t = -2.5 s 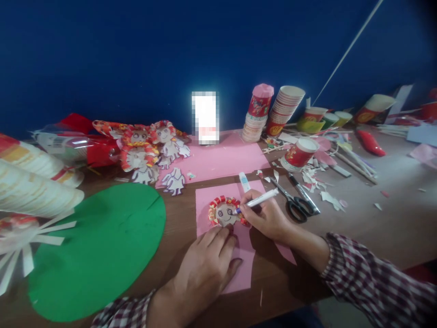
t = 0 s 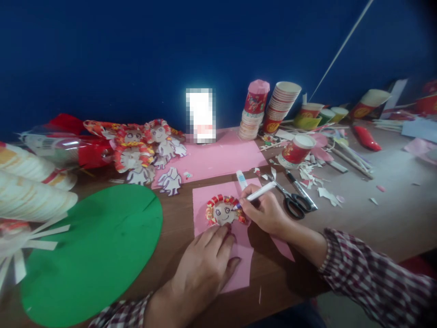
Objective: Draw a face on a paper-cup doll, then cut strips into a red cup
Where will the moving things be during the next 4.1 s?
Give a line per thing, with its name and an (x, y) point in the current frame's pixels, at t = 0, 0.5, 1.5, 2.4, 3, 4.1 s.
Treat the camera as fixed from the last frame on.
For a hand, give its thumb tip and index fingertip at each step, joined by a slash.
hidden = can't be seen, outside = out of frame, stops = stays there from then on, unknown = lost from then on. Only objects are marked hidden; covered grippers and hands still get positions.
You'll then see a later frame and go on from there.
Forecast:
white marker with purple tip: (257, 194) (263, 191) (254, 209) (247, 209) (248, 204) (248, 205)
right hand: (241, 201)/(244, 204) (246, 196)/(250, 199) (238, 210)/(237, 210) (234, 214)/(231, 214) stops

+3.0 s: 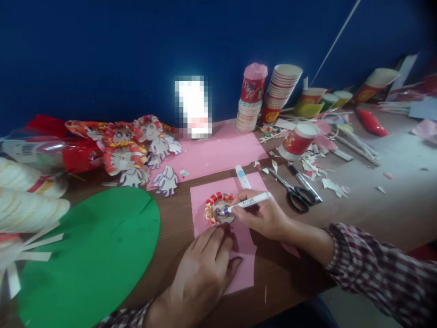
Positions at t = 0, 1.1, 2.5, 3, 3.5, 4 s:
white marker with purple tip: (249, 202) (248, 203) (253, 196) (261, 192) (253, 196) (252, 202)
left hand: (237, 256)/(234, 238) (237, 257)/(234, 237) (237, 258)/(235, 241) (202, 215)/(205, 209) (231, 254)/(240, 251) (241, 257)/(243, 244)
right hand: (235, 209)/(233, 210) (236, 210)/(233, 210) (238, 203)/(240, 204) (249, 189)/(241, 184) (245, 202)/(235, 188) (242, 207)/(232, 193)

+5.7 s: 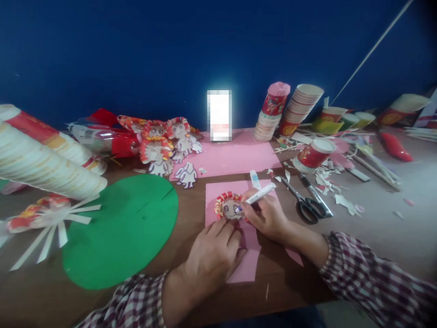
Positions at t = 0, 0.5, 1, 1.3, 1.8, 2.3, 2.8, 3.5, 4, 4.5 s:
white marker with purple tip: (257, 195) (253, 198) (253, 199) (253, 198) (253, 198) (252, 198) (251, 198) (250, 198) (252, 196) (266, 189)
left hand: (243, 247)/(240, 233) (243, 248)/(240, 233) (244, 247)/(239, 232) (244, 248)/(239, 233) (243, 247)/(241, 231) (243, 248)/(241, 231) (242, 248)/(242, 231) (243, 247)/(241, 230) (243, 248)/(241, 231) (256, 270)/(252, 256)
right hand: (243, 202)/(243, 207) (240, 206)/(238, 207) (240, 207)/(238, 208) (240, 207)/(237, 207) (240, 206)/(237, 206) (240, 207)/(237, 206) (240, 206)/(237, 207) (240, 206)/(237, 208) (242, 205)/(239, 206) (249, 195)/(250, 202)

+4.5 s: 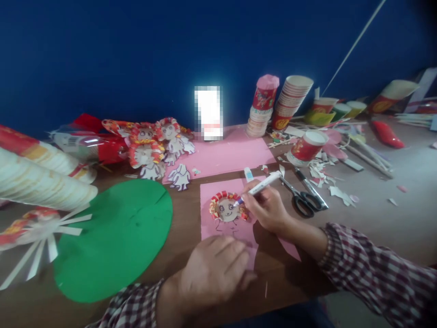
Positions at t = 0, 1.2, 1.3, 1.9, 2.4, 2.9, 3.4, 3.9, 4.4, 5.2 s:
white marker with purple tip: (260, 187) (248, 196) (248, 196) (250, 194) (248, 195) (269, 185) (257, 198) (260, 203) (258, 203) (316, 191)
left hand: (253, 269)/(249, 256) (248, 258)/(243, 245) (248, 257)/(244, 245) (249, 256)/(246, 244) (248, 257)/(245, 244) (214, 226)/(220, 217) (213, 214)/(216, 202) (212, 212)/(217, 201) (215, 213)/(218, 203) (209, 211)/(212, 201)
right hand: (243, 194)/(245, 200) (235, 204)/(234, 206) (235, 205)/(235, 208) (237, 203)/(237, 207) (236, 204)/(236, 208) (252, 186)/(246, 184) (247, 196)/(240, 186) (248, 195)/(241, 189) (246, 194)/(240, 189) (322, 179)/(301, 177)

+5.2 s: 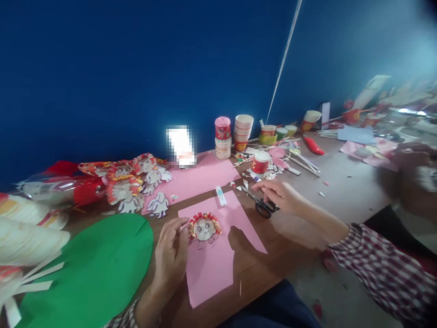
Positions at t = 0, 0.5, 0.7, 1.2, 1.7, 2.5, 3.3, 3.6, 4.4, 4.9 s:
white marker with purple tip: (263, 198) (260, 191) (257, 191) (257, 190) (256, 189) (258, 193) hidden hidden hidden hidden
white paper doll body cutout: (158, 205) (158, 205) (158, 205) (158, 205) (158, 205) (158, 205) (158, 205) (158, 205) (172, 215) (170, 219)
white paper doll body cutout: (130, 204) (130, 204) (130, 204) (130, 204) (138, 208) (149, 213) (147, 220) (144, 222) hidden hidden
left hand: (185, 230)/(187, 221) (184, 228)/(185, 218) (184, 233)/(186, 224) (157, 215)/(155, 206) (155, 208)/(153, 195) (148, 210)/(144, 204) (150, 212)/(145, 207) (150, 211)/(145, 207) (170, 217)/(171, 207) (170, 217)/(169, 214)
right hand: (264, 188)/(253, 189) (259, 192)/(257, 191) (256, 191)/(256, 191) (255, 190)/(255, 187) (255, 189)/(255, 187) (252, 191)/(249, 186) (246, 203)/(243, 197) (246, 205)/(244, 199) (250, 204)/(245, 200) (246, 207)/(241, 202)

